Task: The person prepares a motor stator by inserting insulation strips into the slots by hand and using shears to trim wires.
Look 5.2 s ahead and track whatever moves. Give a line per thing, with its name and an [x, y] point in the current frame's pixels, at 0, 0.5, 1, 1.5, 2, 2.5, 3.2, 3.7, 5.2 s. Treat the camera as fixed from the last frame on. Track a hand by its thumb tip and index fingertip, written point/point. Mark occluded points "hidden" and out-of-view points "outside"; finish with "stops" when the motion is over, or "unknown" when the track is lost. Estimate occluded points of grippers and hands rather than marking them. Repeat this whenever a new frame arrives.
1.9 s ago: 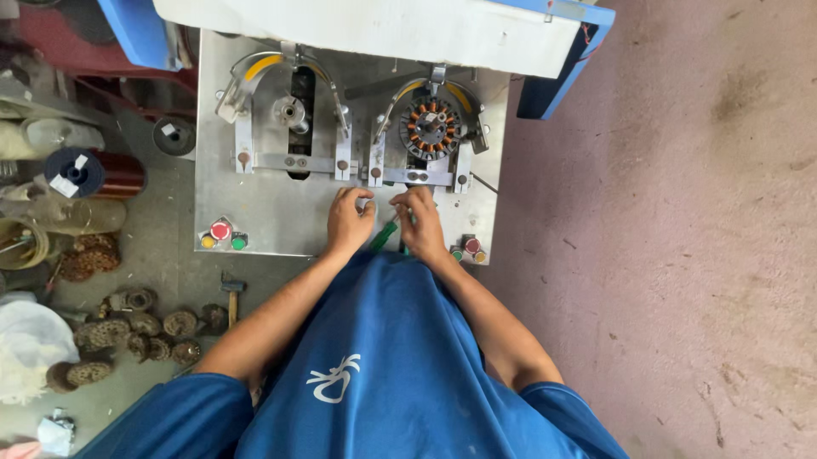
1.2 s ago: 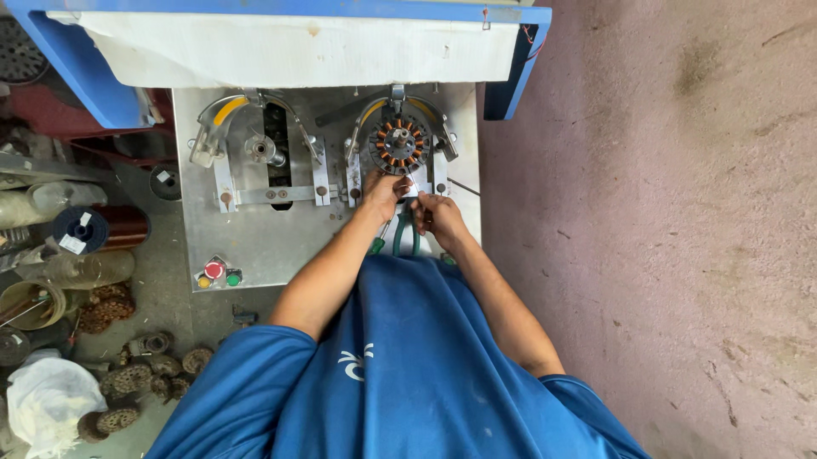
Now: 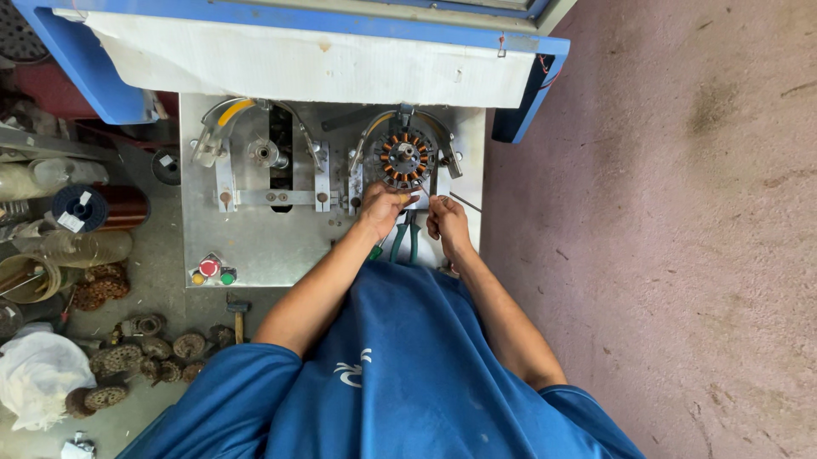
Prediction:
green-handled shears: [406, 236] [406, 236] [425, 243] [413, 258] [221, 244] [169, 166] [152, 171] [179, 167] [179, 167]
green-handled screwdriver: [375, 251] [375, 251] [375, 251] [375, 251] [193, 289] [182, 216] [176, 201] [172, 190] [172, 190]
metal hex key: [423, 189] [442, 202] [459, 215] [459, 215] [459, 215] [459, 215] [459, 215] [426, 196] [446, 221]
left hand: [406, 196]/[410, 180] [419, 205]/[424, 199] [433, 264]/[420, 227] [397, 261]/[407, 240] [225, 260]/[205, 243] [168, 172]/[151, 160] [161, 195]/[122, 169] [220, 185]/[190, 162] [367, 182]/[351, 163]
right hand: [434, 197]/[435, 213] [440, 222]/[442, 221] [470, 256]/[480, 250] [460, 258]/[477, 233] [319, 272]/[319, 254] [270, 240]/[269, 230] outside [386, 215]/[386, 209] [387, 171]/[401, 162]

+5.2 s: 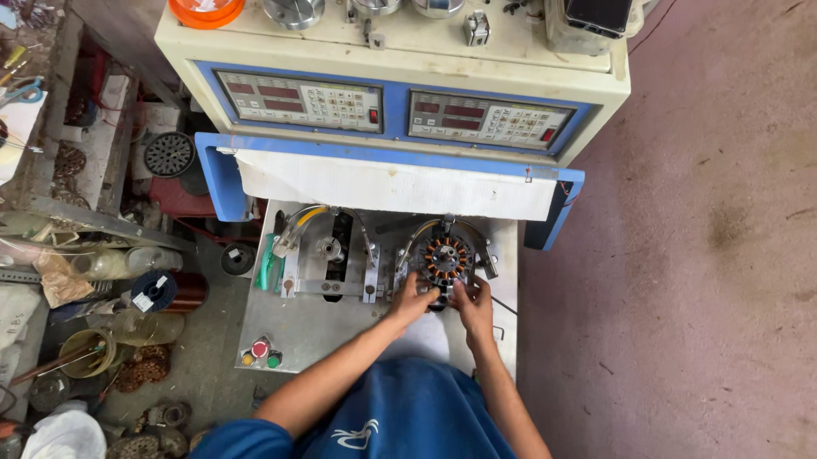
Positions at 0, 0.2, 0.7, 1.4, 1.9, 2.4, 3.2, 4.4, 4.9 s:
copper-wound stator with shaft: [446, 259] [446, 279] [449, 290] [427, 359] [277, 415] [203, 415] [116, 379] [22, 384] [81, 374]
left hand: [437, 292]/[424, 274] [440, 273]/[431, 262] [442, 282]/[439, 273] [417, 372]/[401, 330] [244, 426]/[242, 414] [188, 426]/[193, 412] [86, 375]/[97, 356] outside/[11, 366] outside
right hand: [457, 284]/[469, 277] [464, 275]/[462, 269] [468, 291]/[467, 281] [447, 363]/[445, 332] [312, 403]/[315, 384] [236, 412]/[246, 392] [163, 379]/[177, 356] [84, 383]/[103, 368] [98, 378]/[118, 359]

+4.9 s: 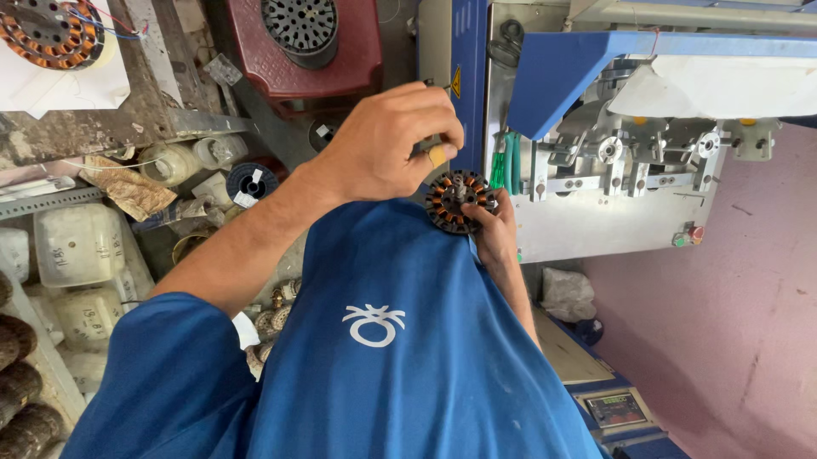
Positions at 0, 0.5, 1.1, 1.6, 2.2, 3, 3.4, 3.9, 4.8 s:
copper-wound stator with shaft: [460, 201] [460, 202] [468, 208] [465, 282] [455, 264] [422, 235] [414, 265] [425, 334] [678, 449]
bare grey slotted stator core: [299, 17] [299, 17] [299, 17] [276, 35] [275, 26] [55, 54] [23, 36] [23, 36] hidden
empty grey plastic spool: [309, 50] [309, 50] [309, 50] [309, 50] [309, 50] [309, 50] [309, 50] outside [682, 310]
left hand: [444, 160]/[447, 145] [449, 164]/[452, 159] outside [286, 49]/[253, 18] [311, 53]/outside [122, 72]/[40, 43] [254, 60]/[238, 55] [269, 5]/[263, 5] [660, 304]/[646, 297]
right hand: [464, 207]/[477, 188] [466, 207]/[483, 197] [467, 211]/[487, 207] [464, 286]/[482, 287] [451, 269]/[466, 271] [419, 261]/[417, 243] [413, 273]/[426, 275] [424, 343]/[439, 349] [671, 453]/outside

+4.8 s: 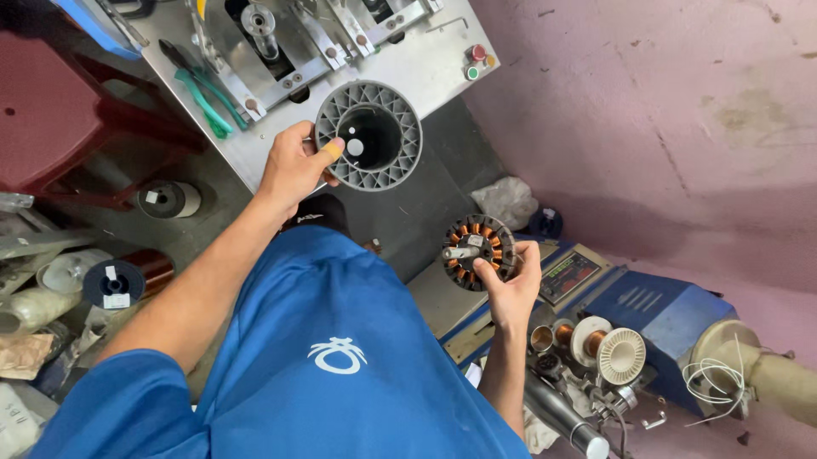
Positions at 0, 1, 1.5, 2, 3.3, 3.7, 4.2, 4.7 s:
copper-wound stator with shaft: [479, 252] [434, 7] [438, 23] [453, 23] outside outside outside outside
empty grey plastic spool: [368, 135] [450, 12] stops
left hand: [338, 144]/[332, 148] [407, 25]/[412, 47] [422, 48]/[413, 46] [429, 48]/[420, 33] [447, 20]/outside [434, 13]/[430, 6] [408, 29]/[405, 35] [348, 121]/[348, 116]
right hand: [476, 260]/[501, 254] [428, 31]/[459, 4] [460, 71]/[449, 17] [459, 78]/[458, 23] [465, 54]/[475, 1] [454, 49]/outside [467, 46]/[470, 6] [476, 14]/outside

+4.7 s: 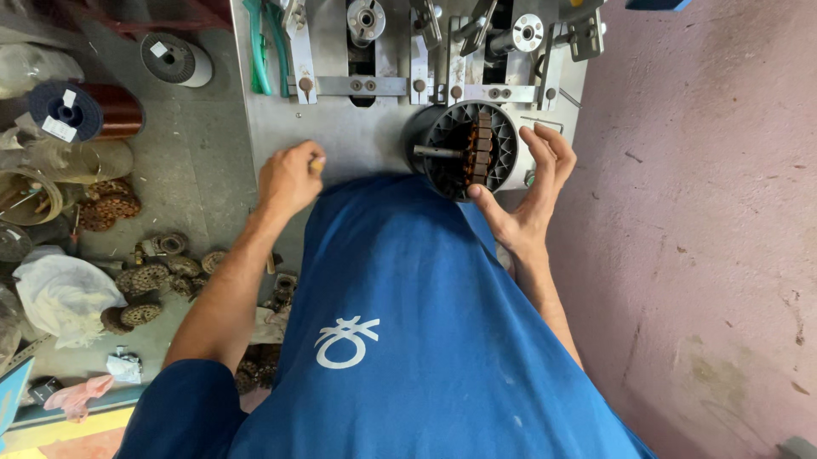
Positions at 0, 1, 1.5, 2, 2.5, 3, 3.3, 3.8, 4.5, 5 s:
copper-wound stator with shaft: [479, 150] [474, 152] [469, 140] [463, 138] [466, 146] [464, 147] [480, 149] [475, 132] stops
left hand: [317, 163]/[320, 158] [451, 159]/[460, 128] [370, 159]/[366, 157] [436, 147]/[437, 146] [435, 148]/[439, 153] [446, 155]/[444, 159] [496, 139]/[493, 134] [480, 133]/[478, 133] [473, 146]/[474, 140] [464, 145]/[467, 137]
right hand: [468, 189]/[519, 136] [506, 163]/[515, 142] [438, 180]/[423, 166] [449, 189]/[452, 180] [480, 163]/[485, 162] [508, 147]/[510, 148] [538, 160]/[549, 158] [524, 135]/[532, 127] [542, 111]/[560, 99] [488, 138]/[492, 132]

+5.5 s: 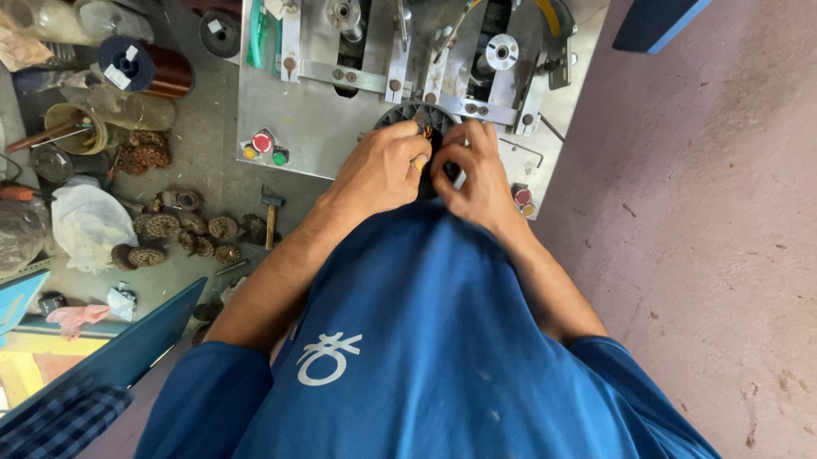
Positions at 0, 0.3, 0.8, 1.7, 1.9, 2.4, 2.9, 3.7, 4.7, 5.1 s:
copper-wound stator with shaft: [425, 140] [424, 138] [422, 138] [424, 144] [426, 147] [420, 144] [425, 137] [426, 169] [459, 161] [461, 161]
left hand: [417, 154]/[423, 153] [421, 153]/[424, 152] [415, 159]/[422, 155] [415, 160]/[420, 157] [415, 158]/[422, 158] [419, 159]/[422, 159] [417, 157]/[421, 156] [432, 149]/[441, 142] [436, 148]/[432, 148] [421, 152]/[424, 145]
right hand: [441, 167]/[442, 158] [440, 170]/[442, 162] [439, 159]/[440, 152] [440, 166]/[439, 159] [435, 179]/[433, 172] [440, 173]/[437, 164] [445, 167]/[445, 159] [436, 165]/[433, 153] [474, 167]/[484, 144] [468, 176]/[496, 138]

